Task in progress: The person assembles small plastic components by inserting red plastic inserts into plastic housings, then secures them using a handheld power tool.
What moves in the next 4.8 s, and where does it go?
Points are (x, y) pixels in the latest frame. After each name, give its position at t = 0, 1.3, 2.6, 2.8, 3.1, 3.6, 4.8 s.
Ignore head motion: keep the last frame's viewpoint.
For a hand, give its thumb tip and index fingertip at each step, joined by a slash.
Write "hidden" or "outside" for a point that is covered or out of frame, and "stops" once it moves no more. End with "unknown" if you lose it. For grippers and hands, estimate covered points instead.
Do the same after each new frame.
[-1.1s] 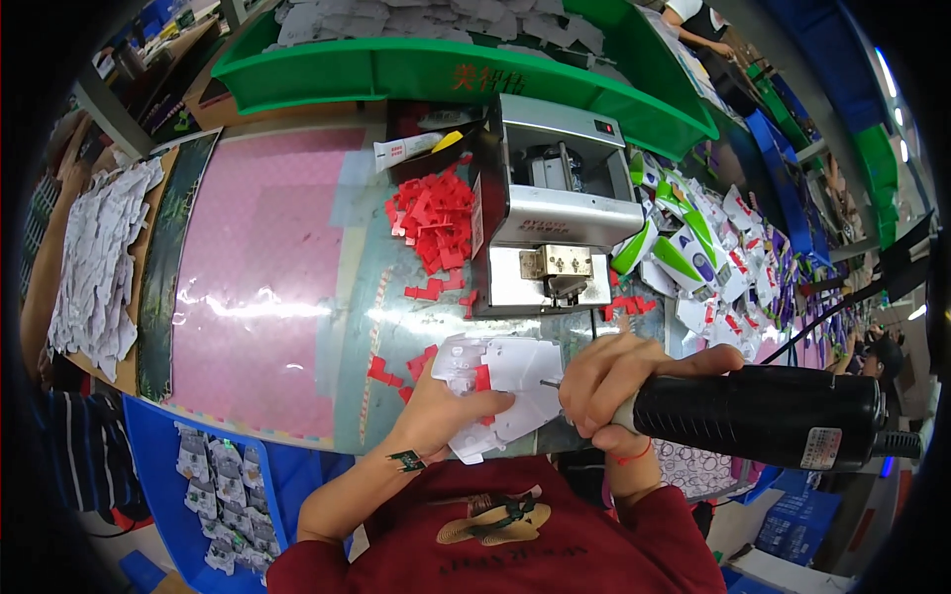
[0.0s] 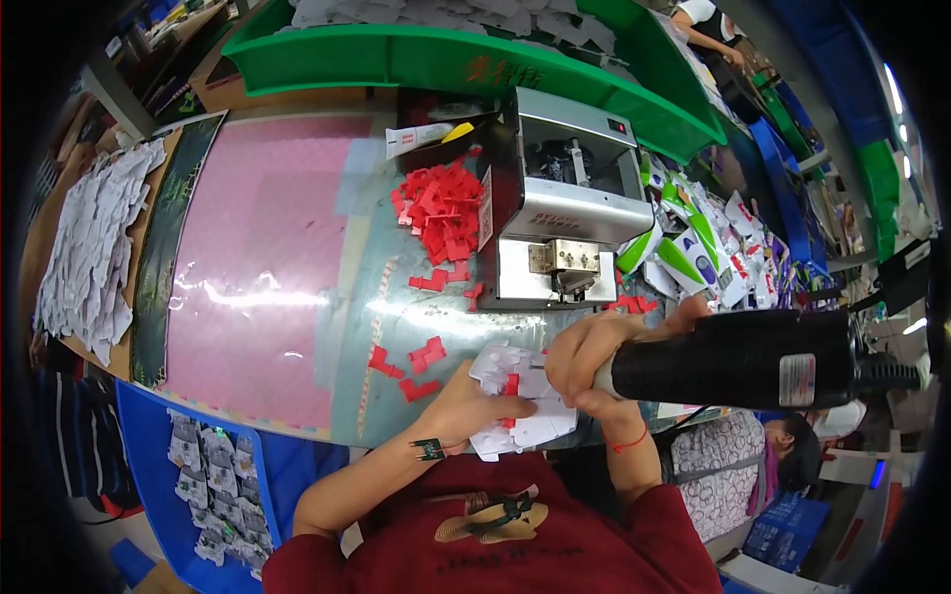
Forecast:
black electric screwdriver: (728, 361) (736, 376) (670, 300) stops
white and green plastic housing with red insert: (520, 401) (500, 367) (509, 394) (526, 414) (542, 434) (782, 336) hidden
left hand: (532, 408)/(534, 374) (509, 374)/(498, 345) (512, 420)/(526, 354) (527, 435)/(558, 388) (544, 451)/(585, 415) (508, 430)/(525, 374) (205, 469)/(206, 462)
right hand: (571, 404)/(588, 384) (598, 419)/(602, 390) (647, 332)/(666, 299) (662, 384)/(710, 334) (589, 422)/(591, 402) (785, 364)/(780, 349) (480, 440)/(454, 440)

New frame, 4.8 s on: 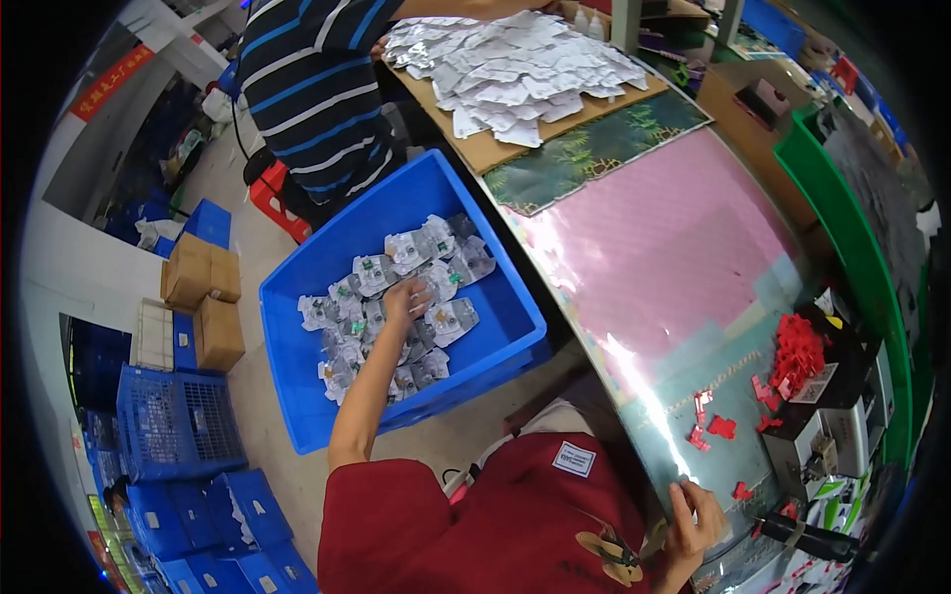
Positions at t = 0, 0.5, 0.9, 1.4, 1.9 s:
white and grey plastic housing with orange part: hidden hidden hidden (390, 335) (603, 297)
left hand: (407, 282)/(412, 280) (389, 318)/(390, 318) (400, 324)/(400, 329) (388, 315)/(392, 313) (589, 372)/(612, 321)
right hand: (679, 505)/(676, 490) (670, 495)/(663, 476) (667, 494)/(661, 472) (665, 489)/(659, 470) (695, 504)/(695, 489)

